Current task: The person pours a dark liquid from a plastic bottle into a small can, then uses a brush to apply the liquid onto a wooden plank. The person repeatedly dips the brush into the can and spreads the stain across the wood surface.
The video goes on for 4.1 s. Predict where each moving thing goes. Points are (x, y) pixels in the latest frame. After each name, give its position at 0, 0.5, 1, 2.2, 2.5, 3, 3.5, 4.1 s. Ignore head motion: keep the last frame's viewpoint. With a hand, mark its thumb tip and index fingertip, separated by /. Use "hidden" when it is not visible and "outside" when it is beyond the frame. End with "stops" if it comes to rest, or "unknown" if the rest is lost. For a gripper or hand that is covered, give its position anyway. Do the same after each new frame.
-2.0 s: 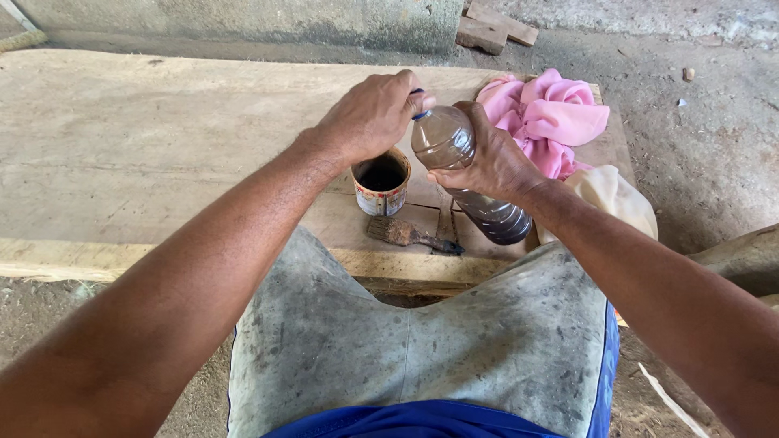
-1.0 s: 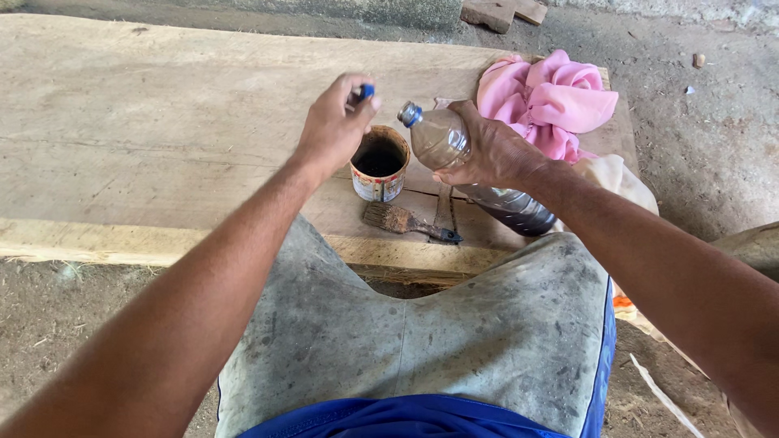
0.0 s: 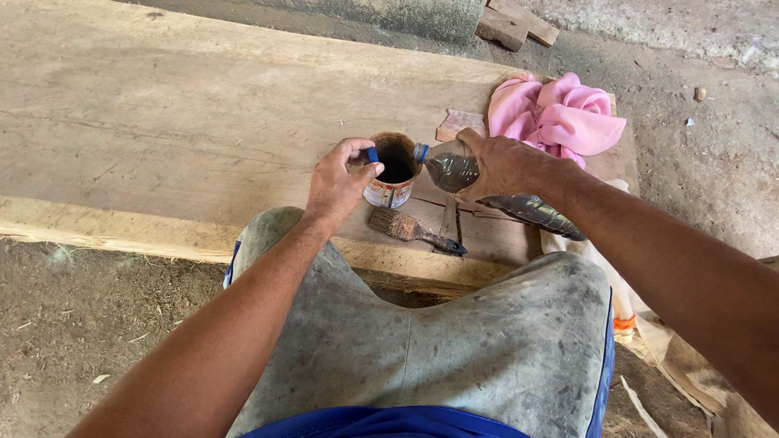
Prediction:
clear plastic bottle: (499, 186) (497, 185) (498, 184) (500, 182) (501, 183) (502, 179) (497, 179) (491, 160)
blue bottle cap: (371, 155) (367, 161) (366, 163) (364, 167) (363, 168) (363, 166) (362, 163) (363, 128)
left hand: (379, 167)/(373, 147) (376, 173)/(367, 153) (375, 174)/(365, 155) (371, 179)/(362, 159) (370, 179)/(360, 160) (370, 177)/(360, 159) (369, 175)/(360, 156) (373, 142)/(365, 125)
right hand: (464, 203)/(465, 139) (465, 203)/(462, 145) (466, 200)/(464, 147) (467, 199)/(465, 146) (469, 200)/(465, 146) (468, 198)/(465, 143) (463, 197)/(461, 142) (458, 166)/(480, 99)

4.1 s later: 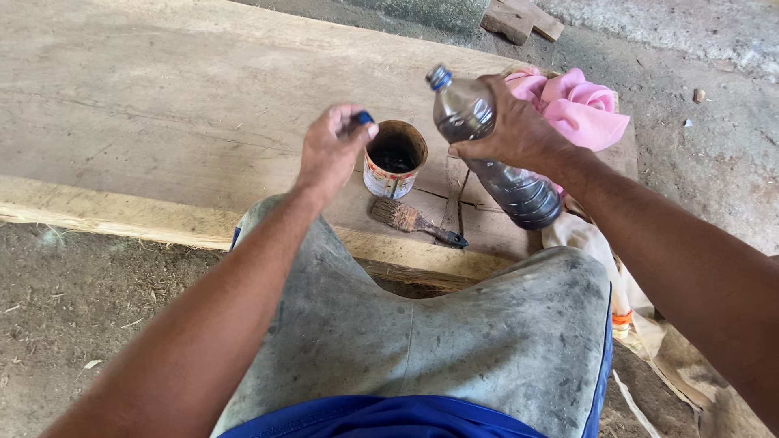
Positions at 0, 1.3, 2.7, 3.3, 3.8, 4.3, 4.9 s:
clear plastic bottle: (493, 151) (524, 110) (522, 96) (526, 97) (514, 113) stops
blue bottle cap: (363, 118) (506, 4) (584, 9) (596, 16) (576, 42) stops
small stained can: (394, 159) (394, 159) (394, 159) (394, 159) (394, 159) (409, 147) (436, 187)
paintbrush with dark handle: (417, 223) (417, 223) (417, 223) (417, 223) (417, 223) (427, 219) (491, 173)
left hand: (374, 131)/(366, 115) (519, 4)/(485, 3) (595, 13)/(581, 4) (594, 28)/(573, 19) (414, 85)/(390, 109) (381, 131)/(380, 153) (395, 159)/(385, 179)
right hand: (460, 157)/(483, 88) (480, 111)/(528, 31) (495, 77)/(558, 35) (500, 94)/(546, 53) (466, 177)/(500, 163) (444, 233)/(455, 211) (476, 183)/(468, 194)

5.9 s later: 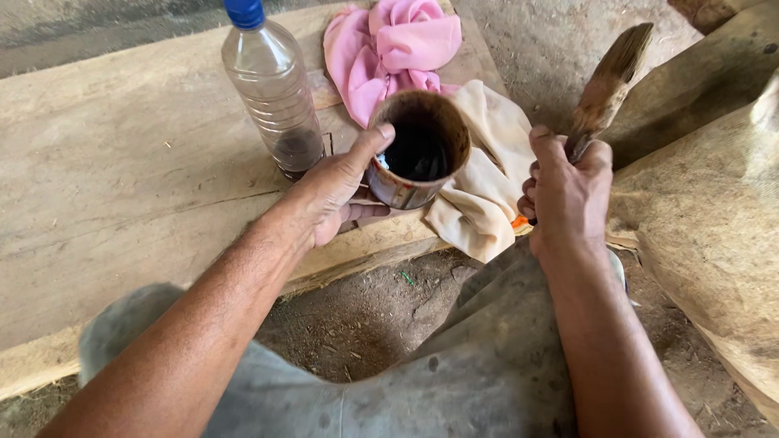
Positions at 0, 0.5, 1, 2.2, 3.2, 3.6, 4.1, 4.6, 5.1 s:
small stained can: (415, 150) (506, 2) outside hidden outside outside outside outside outside
paintbrush with dark handle: (587, 125) (587, 69) hidden hidden hidden hidden outside outside outside
left hand: (382, 131)/(394, 166) (461, 12)/(476, 56) outside unknown
right hand: (539, 137)/(550, 147) (572, 128)/(584, 132) unknown

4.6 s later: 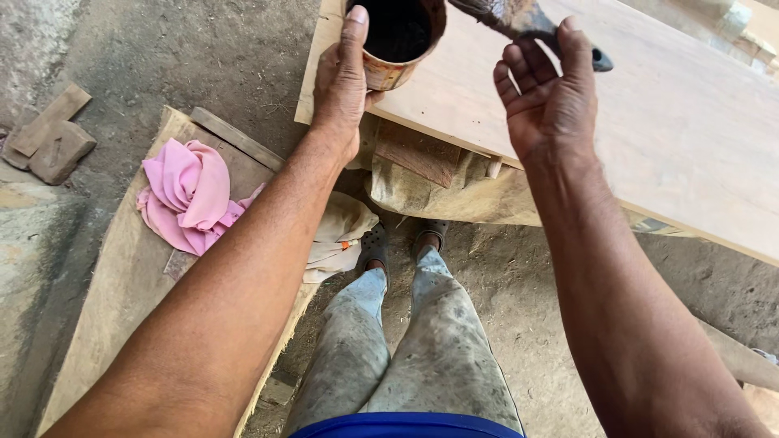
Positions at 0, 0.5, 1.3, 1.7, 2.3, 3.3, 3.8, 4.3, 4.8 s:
small stained can: (393, 34) (303, 43) (299, 43) (299, 45) (308, 41) (302, 33) (294, 34) (287, 40) (290, 39)
paintbrush with dark handle: (526, 19) (483, 66) (551, 68) (415, 0) (483, 49) outside outside outside (495, 2)
left hand: (351, 25)/(361, 36) (264, 44)/(283, 49) (254, 37)/(275, 50) (258, 50)/(278, 59) (268, 45)/(285, 54) (261, 38)/(277, 48) (252, 37)/(271, 45) (238, 35)/(266, 51) (242, 40)/(255, 46)
right hand: (564, 27)/(543, 36) (498, 61)/(500, 63) (561, 49)/(565, 56) (416, 6)/(419, 15) (493, 23)/(495, 31) outside outside outside outside

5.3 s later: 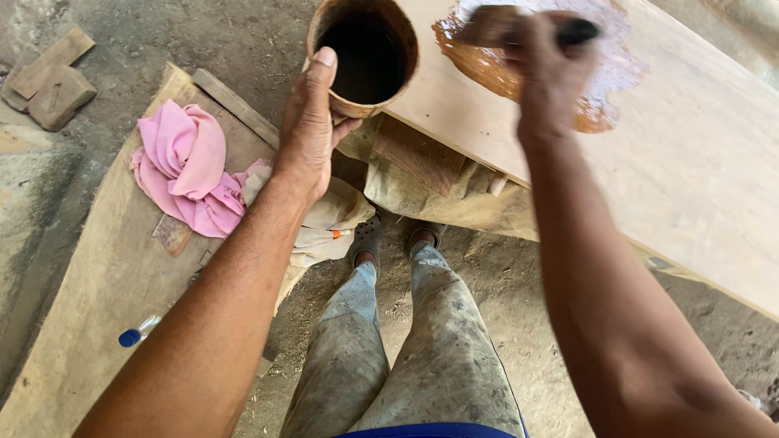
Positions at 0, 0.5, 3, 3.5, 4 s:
small stained can: (362, 55) (372, 58) (346, 47) (336, 36) (332, 26)
paintbrush with dark handle: (523, 29) (609, 129) hidden (509, 24) (495, 13)
left hand: (325, 61)/(330, 58) (337, 62)/(339, 62) (313, 44)/(322, 50) (298, 33)/(308, 35) (293, 15)/(305, 24)
right hand: (536, 22)/(539, 25) (598, 109)/(597, 117) unknown

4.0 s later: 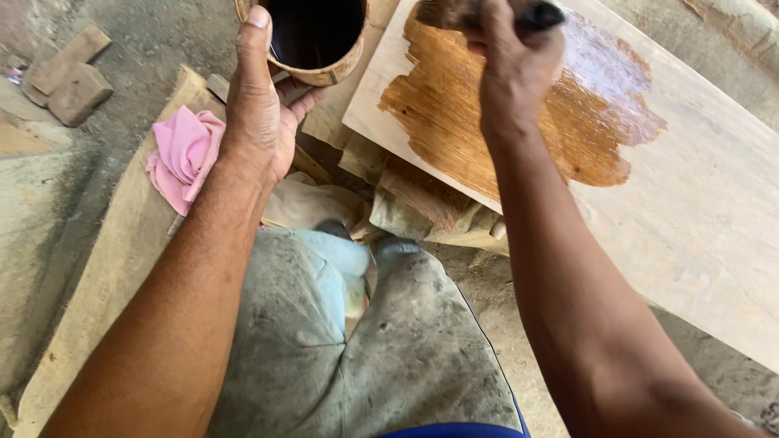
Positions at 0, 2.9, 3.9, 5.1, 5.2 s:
small stained can: (307, 28) (413, 28) (386, 28) (375, 28) (378, 29)
paintbrush with dark handle: (484, 13) (647, 69) hidden (549, 81) (534, 71)
left hand: (256, 20)/(283, 22) (371, 13)/(377, 10) (346, 11)/(358, 15) (334, 14)/(347, 20) (336, 15)/(346, 22)
right hand: (500, 9)/(499, 15) (695, 36)/(697, 52) unknown

